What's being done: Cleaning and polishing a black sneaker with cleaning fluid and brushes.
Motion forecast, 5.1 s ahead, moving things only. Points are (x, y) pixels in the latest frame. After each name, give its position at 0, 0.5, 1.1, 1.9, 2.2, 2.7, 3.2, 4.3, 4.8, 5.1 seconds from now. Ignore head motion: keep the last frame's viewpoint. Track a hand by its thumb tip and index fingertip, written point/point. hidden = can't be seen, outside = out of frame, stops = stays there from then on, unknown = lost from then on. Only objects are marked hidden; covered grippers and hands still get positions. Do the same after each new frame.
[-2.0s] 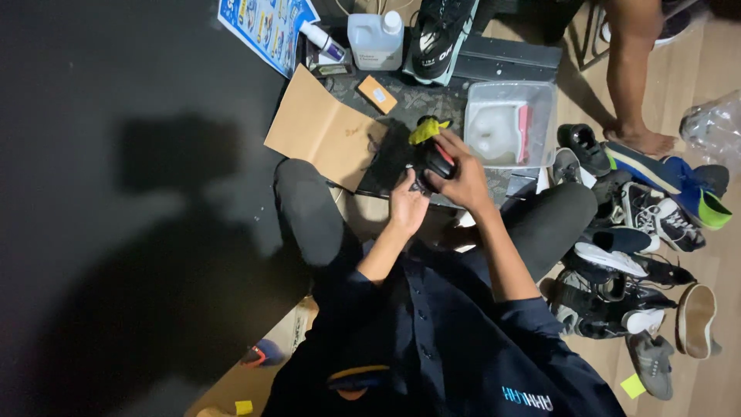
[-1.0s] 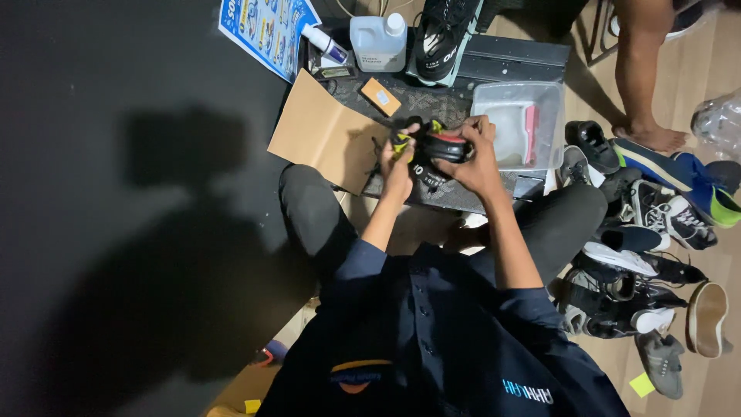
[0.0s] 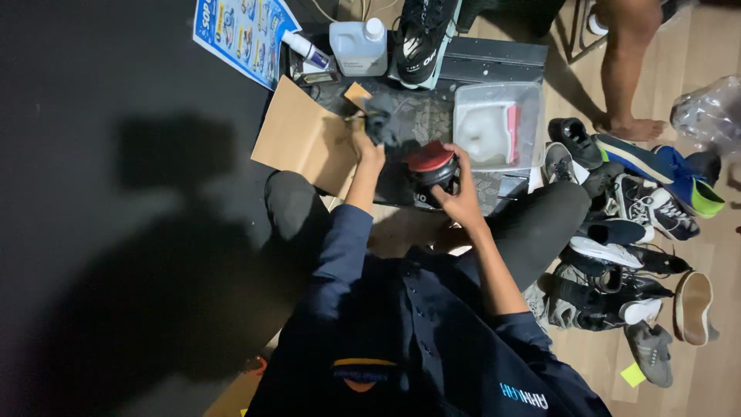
black sneaker with red sole: (432, 170) (428, 170) (427, 162) (424, 161) (433, 156) (431, 137) (429, 133) (436, 128) stops
wooden shoe brush: (358, 95) (364, 103) (392, 94) (440, 143) (470, 128) (487, 125) (491, 111) (446, 84) (451, 82) (432, 89)
yellow and grey cloth: (377, 120) (385, 144) stops
left hand: (357, 113)/(365, 109) (362, 116)/(375, 92) (396, 100)/(394, 87) (428, 155)/(430, 125) (422, 171)/(442, 127) (425, 155)/(432, 109) (423, 153)/(426, 99) (432, 128)/(430, 96) (459, 133)/(437, 90) (448, 123)/(446, 107)
right hand: (435, 187)/(446, 145) (431, 190)/(445, 145) (434, 174)/(436, 132) (445, 147)/(438, 135) (479, 135)/(465, 141) (486, 144)/(496, 128) (478, 133)/(501, 124) (457, 112)/(457, 78) (432, 116)/(450, 73) (420, 126)/(443, 71)

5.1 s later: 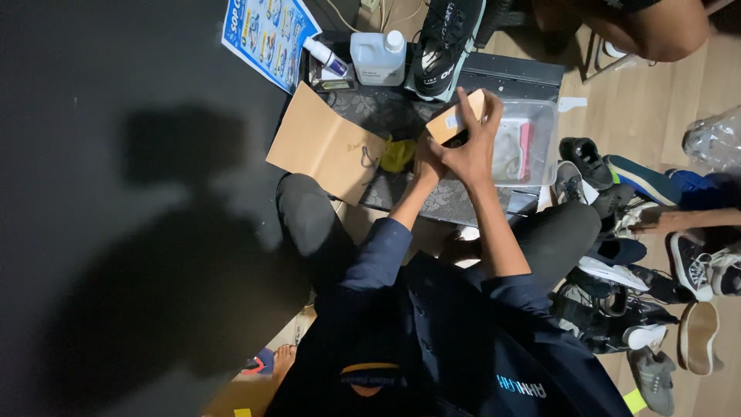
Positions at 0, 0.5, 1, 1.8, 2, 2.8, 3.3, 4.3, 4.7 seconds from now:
black sneaker with red sole: (449, 144) (446, 145) (441, 149) (422, 157) (432, 153) (423, 157) (418, 160) (428, 157) (426, 158)
wooden shoe brush: (456, 117) (468, 106) (465, 111) (424, 133) (439, 126) (448, 121) (420, 141) (440, 136) (458, 127)
left hand: (458, 139)/(457, 123) (442, 147)/(435, 120) (435, 167)/(418, 137) (432, 154)/(429, 133) (432, 152)/(427, 131) (417, 168)/(408, 146) (420, 152)/(414, 137) (426, 153)/(418, 137) (415, 167)/(413, 156)
right hand: (432, 142)/(458, 90) (442, 128)/(466, 82) (456, 120)/(464, 90) (406, 162)/(408, 121) (415, 156)/(424, 113) (434, 139)/(438, 111) (402, 169)/(403, 134) (419, 162)/(426, 131) (433, 147)/(445, 118)

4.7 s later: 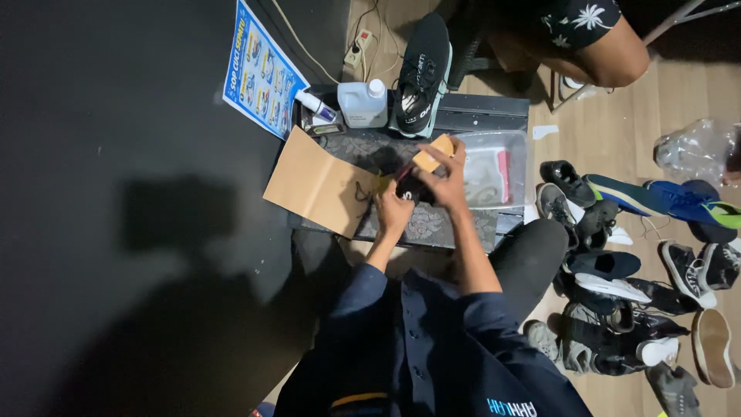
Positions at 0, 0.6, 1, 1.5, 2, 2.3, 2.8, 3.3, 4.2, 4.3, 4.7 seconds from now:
wooden shoe brush: (434, 153) (436, 154) (424, 152) (430, 146) (428, 153) (426, 154) (418, 170) (407, 169) (384, 137) (386, 141) (402, 161)
left hand: (403, 194)/(400, 184) (420, 186)/(403, 168) (417, 174)/(408, 166) (420, 180)/(410, 175) (437, 210)/(401, 182) (447, 218)/(407, 176) (395, 173)/(392, 164) (401, 167)/(418, 169) (378, 138)/(383, 127) (383, 141)/(387, 122) (416, 173)/(423, 154)
right hand: (415, 174)/(421, 146) (416, 178)/(421, 153) (406, 177)/(406, 147) (411, 173)/(417, 134) (422, 165)/(420, 139) (406, 167)/(415, 148) (416, 186)/(424, 166) (414, 186)/(416, 165) (406, 196)/(424, 175) (405, 197)/(428, 174) (398, 205)/(418, 176)

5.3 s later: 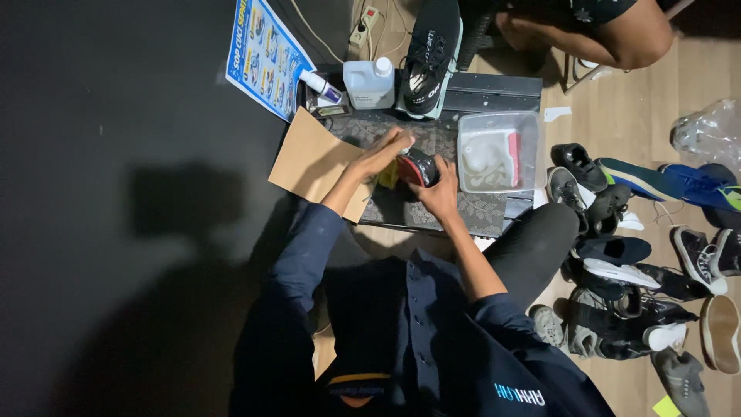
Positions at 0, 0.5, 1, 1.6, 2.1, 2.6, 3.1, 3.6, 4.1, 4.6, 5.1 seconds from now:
black sneaker with red sole: (417, 169) (420, 172) (423, 175) (425, 179) (424, 173) (423, 167) (422, 175) (414, 188) (417, 177) (419, 166) (421, 180)
wooden shoe brush: (398, 144) (429, 169) (408, 140) (412, 150) (439, 178) (403, 126) (410, 139) (420, 147) (435, 157) (402, 131) (426, 141)
left hand: (411, 141)/(403, 142) (446, 194)/(449, 154) (429, 154)/(422, 122) (421, 147)/(432, 140) (452, 199)/(466, 159) (424, 140)/(421, 99) (429, 158)/(431, 116) (441, 169)/(448, 129) (450, 180)/(459, 141) (418, 140)/(413, 117) (443, 159)/(447, 125)
right hand: (411, 183)/(435, 155) (407, 180)/(415, 162) (413, 185)/(418, 156) (416, 189)/(426, 176) (417, 179)/(419, 158) (413, 174)/(420, 156) (412, 171)/(419, 149) (413, 171)/(420, 151) (415, 172)/(418, 152) (411, 175)/(421, 153) (412, 175)/(416, 160)

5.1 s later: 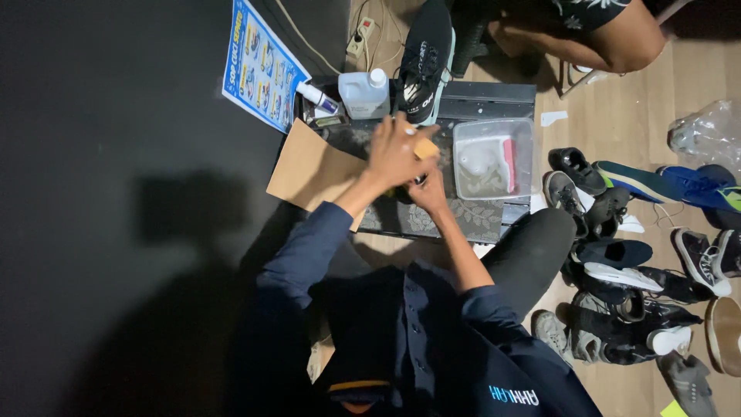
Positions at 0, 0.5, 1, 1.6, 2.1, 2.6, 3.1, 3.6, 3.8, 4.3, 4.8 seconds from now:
black sneaker with red sole: (415, 182) (414, 186) (410, 168) (415, 173) (419, 169) (415, 169) stops
wooden shoe brush: (417, 142) (408, 147) (386, 136) (402, 140) (401, 142) (412, 148) (405, 153) (390, 132) (406, 152) (393, 147) (395, 137)
left hand: (434, 160)/(436, 126) (430, 162)/(425, 124) (403, 144)/(396, 112) (420, 151)/(415, 116) (417, 150)/(412, 122) (431, 162)/(432, 129) (426, 171)/(425, 134) (406, 139)/(400, 112) (426, 168)/(424, 134) (409, 156)/(406, 128) (411, 149)/(406, 129)
right hand: (406, 177)/(409, 162) (405, 179)/(409, 163) (405, 180)/(421, 150) (404, 176)/(417, 147) (408, 179)/(426, 149) (402, 174)/(407, 155) (402, 172)/(407, 162) (406, 177)/(419, 150) (402, 178)/(411, 156) stops

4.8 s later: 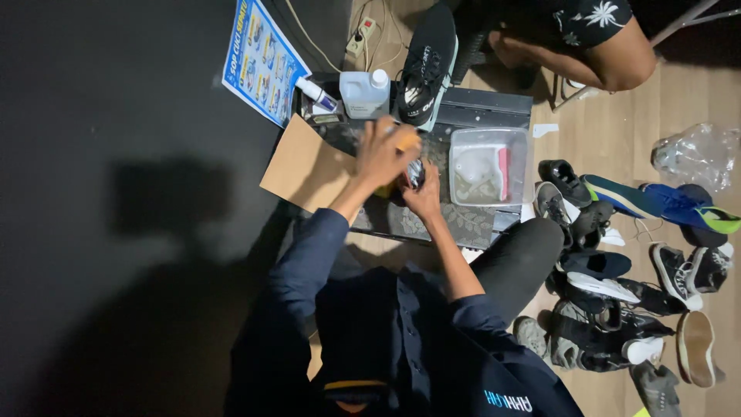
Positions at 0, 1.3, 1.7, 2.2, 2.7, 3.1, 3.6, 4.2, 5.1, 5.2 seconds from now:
black sneaker with red sole: (413, 176) (420, 173) (425, 181) (419, 178) (419, 166) (425, 182) (437, 206) (416, 223) (444, 191) (444, 187)
wooden shoe brush: (402, 139) (404, 141) (414, 147) (426, 146) (440, 140) (466, 134) (484, 143) (456, 167) (488, 159) (483, 162)
left hand: (416, 153)/(413, 132) (423, 159)/(417, 121) (423, 165)/(429, 134) (434, 176)/(398, 128) (431, 170)/(405, 125) (433, 176)/(432, 147) (439, 188)/(446, 188) (433, 193)/(440, 168) (441, 209)/(453, 161) (442, 203)/(452, 162)
right hand: (402, 182)/(418, 158) (413, 180)/(426, 142) (413, 166)/(431, 124) (423, 162)/(437, 135) (444, 161)/(446, 126) (469, 153)/(473, 119) (462, 157)/(470, 133) (436, 193)/(429, 164) (475, 162)/(486, 127) (469, 164)/(482, 129)

